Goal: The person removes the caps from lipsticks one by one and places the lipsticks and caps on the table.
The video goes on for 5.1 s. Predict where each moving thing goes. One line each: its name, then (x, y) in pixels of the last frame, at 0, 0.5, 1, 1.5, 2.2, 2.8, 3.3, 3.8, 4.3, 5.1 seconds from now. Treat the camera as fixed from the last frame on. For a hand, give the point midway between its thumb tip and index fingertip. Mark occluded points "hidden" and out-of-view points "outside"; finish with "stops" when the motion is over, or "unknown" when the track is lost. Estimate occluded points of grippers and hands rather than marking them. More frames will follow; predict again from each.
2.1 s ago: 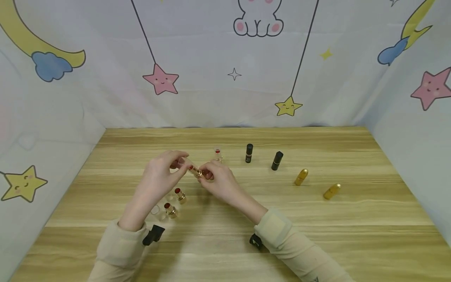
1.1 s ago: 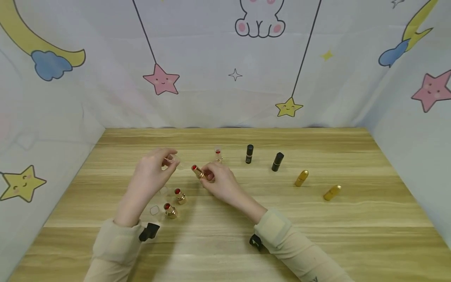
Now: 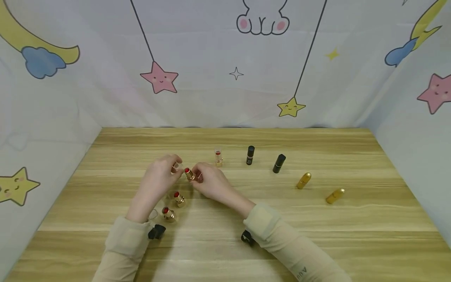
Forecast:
left hand: (180, 166) (180, 169) (181, 170) (180, 171) (181, 171) (181, 170) (179, 170) (177, 166) (191, 162) (215, 151)
right hand: (189, 178) (189, 179) (189, 179) (189, 180) (189, 180) (191, 178) (200, 176) (207, 177) (217, 175) (219, 166)

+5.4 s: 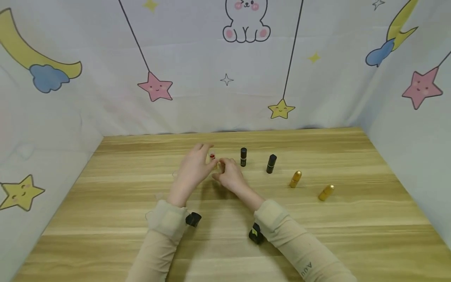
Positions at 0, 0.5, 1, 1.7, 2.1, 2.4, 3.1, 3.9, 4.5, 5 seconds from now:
red lipstick in gold tube: (214, 161) (215, 161) (217, 162) (217, 163) (217, 169) (221, 172) (224, 175) (224, 176) (225, 178) (229, 174)
clear lipstick cap: (212, 156) (213, 155) (214, 157) (214, 159) (212, 165) (215, 167) (218, 170) (217, 169) (216, 167) (215, 161)
left hand: (212, 152) (215, 152) (213, 154) (213, 157) (211, 158) (212, 161) (214, 164) (215, 163) (212, 161) (212, 156)
right hand: (212, 166) (211, 164) (210, 163) (210, 167) (209, 170) (213, 172) (216, 176) (218, 178) (221, 180) (224, 179)

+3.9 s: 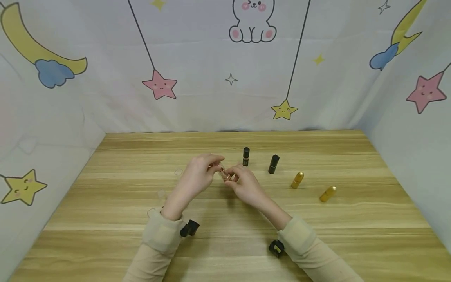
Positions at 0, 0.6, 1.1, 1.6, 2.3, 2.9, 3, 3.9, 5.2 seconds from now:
clear lipstick cap: (221, 168) (220, 166) (219, 161) (218, 154) (218, 156) (218, 158) (218, 158) (217, 159) hidden
left hand: (219, 163) (216, 160) (216, 156) (218, 148) (218, 154) (216, 156) (216, 156) (215, 157) (217, 150)
right hand: (221, 177) (224, 180) (227, 178) (224, 174) (218, 174) (219, 173) (219, 173) (218, 173) (229, 171)

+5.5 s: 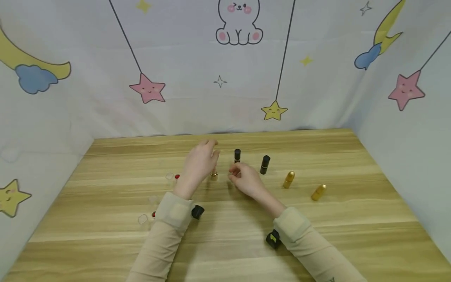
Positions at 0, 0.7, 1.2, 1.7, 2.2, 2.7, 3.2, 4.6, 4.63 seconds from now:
pink lipstick in black tube: (237, 161) (239, 162) (240, 163) (240, 164) (239, 163) (240, 164) (240, 165) (242, 170) (242, 170)
left hand: (216, 148) (244, 151) (238, 151) (235, 153) (233, 153) (233, 153) (235, 155) (231, 148) (231, 148)
right hand: (225, 173) (241, 170) (238, 166) (233, 162) (232, 164) (231, 165) (231, 166) (233, 171) (233, 171)

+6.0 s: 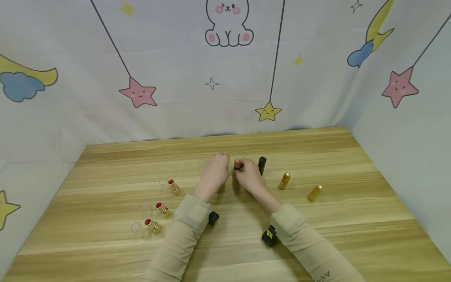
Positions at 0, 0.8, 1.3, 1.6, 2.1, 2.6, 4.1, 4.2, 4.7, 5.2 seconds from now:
black lipstick cap: (262, 161) (262, 161) (262, 161) (262, 161) (262, 161) (261, 163) (262, 160) (263, 161) (266, 160) (272, 160)
left hand: (221, 167) (223, 167) (227, 160) (242, 151) (253, 155) (256, 159) (256, 171) stops
right hand: (231, 169) (230, 171) (232, 170) (237, 174) (259, 159) (256, 147) (255, 160) (255, 160) (258, 160) (265, 157)

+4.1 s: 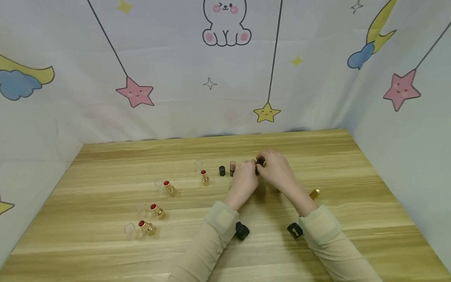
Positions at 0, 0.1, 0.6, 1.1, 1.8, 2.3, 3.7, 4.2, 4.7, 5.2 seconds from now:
black and gold lipstick: (257, 171) (258, 171) (259, 170) (260, 170) (252, 174) (250, 174) (252, 174) (253, 174) (251, 178) (251, 181)
black lipstick cap: (260, 162) (261, 162) (264, 162) (270, 162) (265, 168) (263, 170) (269, 166) (272, 159) (268, 161) (263, 167)
left hand: (253, 173) (253, 173) (256, 172) (256, 173) (253, 176) (251, 177) (248, 178) (248, 178) (246, 181) (244, 184)
right hand: (253, 162) (253, 162) (255, 162) (262, 159) (262, 161) (260, 163) (267, 161) (269, 155) (262, 158) (255, 166)

